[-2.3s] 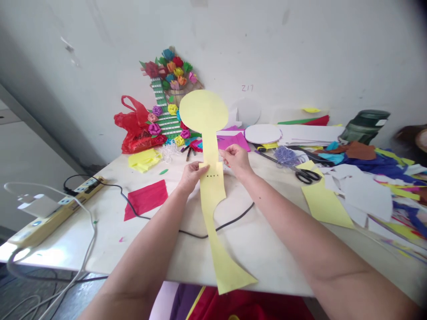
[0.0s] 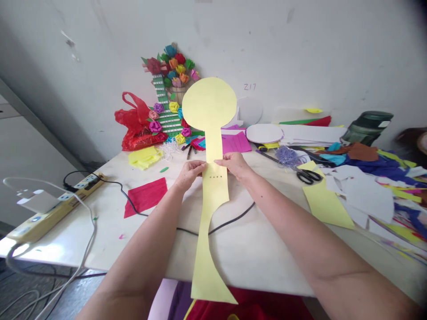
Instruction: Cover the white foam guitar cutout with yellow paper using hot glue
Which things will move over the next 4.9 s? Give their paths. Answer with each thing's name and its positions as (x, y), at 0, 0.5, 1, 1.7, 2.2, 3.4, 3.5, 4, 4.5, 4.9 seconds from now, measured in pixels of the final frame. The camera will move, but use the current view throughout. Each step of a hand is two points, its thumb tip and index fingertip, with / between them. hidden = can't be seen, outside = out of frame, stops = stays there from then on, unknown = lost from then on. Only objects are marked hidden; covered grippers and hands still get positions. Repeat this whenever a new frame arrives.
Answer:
foam guitar cutout covered with yellow paper: (214, 149) (214, 149) (203, 148) (197, 153) (195, 149) (190, 156) stops
left hand: (209, 166)/(211, 167) (209, 166)/(211, 168) (205, 160)/(207, 167) (205, 161)/(204, 164) (201, 157)/(203, 160) stops
right hand: (214, 162)/(221, 163) (215, 162)/(221, 164) (211, 167)/(213, 168) (209, 169)/(203, 169) (212, 172)/(204, 169) (213, 170)/(209, 165) (213, 169)/(211, 168) (213, 170)/(208, 169) (217, 169)/(212, 171) (216, 168)/(211, 168)

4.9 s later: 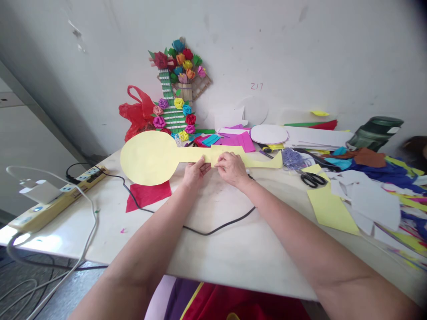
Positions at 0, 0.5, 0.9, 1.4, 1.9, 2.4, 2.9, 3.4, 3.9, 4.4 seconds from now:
right hand: (220, 166)/(215, 166) (222, 162)/(217, 160) (222, 159)/(220, 162) (222, 159)/(222, 162) (223, 158)/(221, 160) (221, 160)/(220, 163) (220, 163)/(219, 166) (222, 163)/(219, 164) (227, 163)/(218, 161) (221, 163)/(215, 162)

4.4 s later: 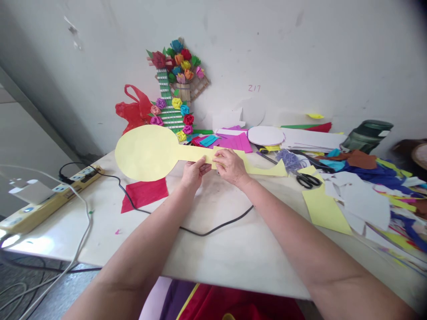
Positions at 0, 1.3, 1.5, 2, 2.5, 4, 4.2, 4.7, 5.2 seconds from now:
right hand: (218, 164)/(212, 163) (217, 160)/(216, 162) (217, 161)/(217, 162) (222, 152)/(223, 156) (209, 163)/(215, 166) (213, 167)/(211, 164) (215, 165)/(212, 163) (217, 162)/(213, 162) (217, 161)/(215, 160)

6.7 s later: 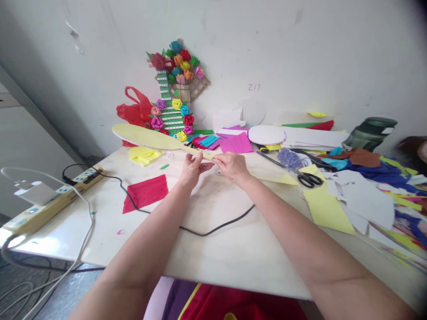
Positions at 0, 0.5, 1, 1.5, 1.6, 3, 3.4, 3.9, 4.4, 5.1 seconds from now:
left hand: (203, 152)/(197, 155) (205, 153)/(199, 154) (208, 157)/(201, 155) (209, 159)/(202, 155) (209, 159)/(202, 156) (205, 163)/(206, 158) (204, 163)/(203, 155) (208, 162)/(206, 152) (209, 162)/(205, 150) (211, 164)/(206, 149)

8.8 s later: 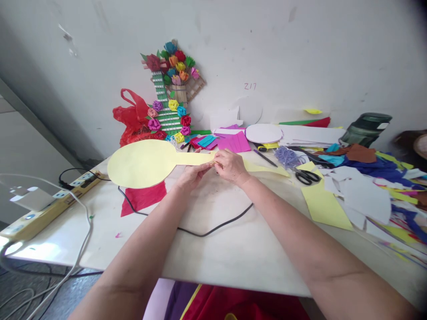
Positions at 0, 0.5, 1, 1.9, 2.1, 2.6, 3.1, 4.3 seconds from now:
left hand: (209, 164)/(205, 150) (207, 166)/(204, 149) (207, 167)/(205, 149) (205, 169)/(205, 153) (203, 169)/(204, 157) (202, 169)/(201, 159) (202, 169)/(199, 166) (205, 168)/(204, 152)
right hand: (216, 163)/(214, 165) (216, 162)/(214, 164) (216, 164)/(213, 164) (224, 154)/(221, 151) (224, 155)/(223, 150) (214, 174)/(219, 144) (215, 161)/(216, 149) (213, 162)/(212, 166)

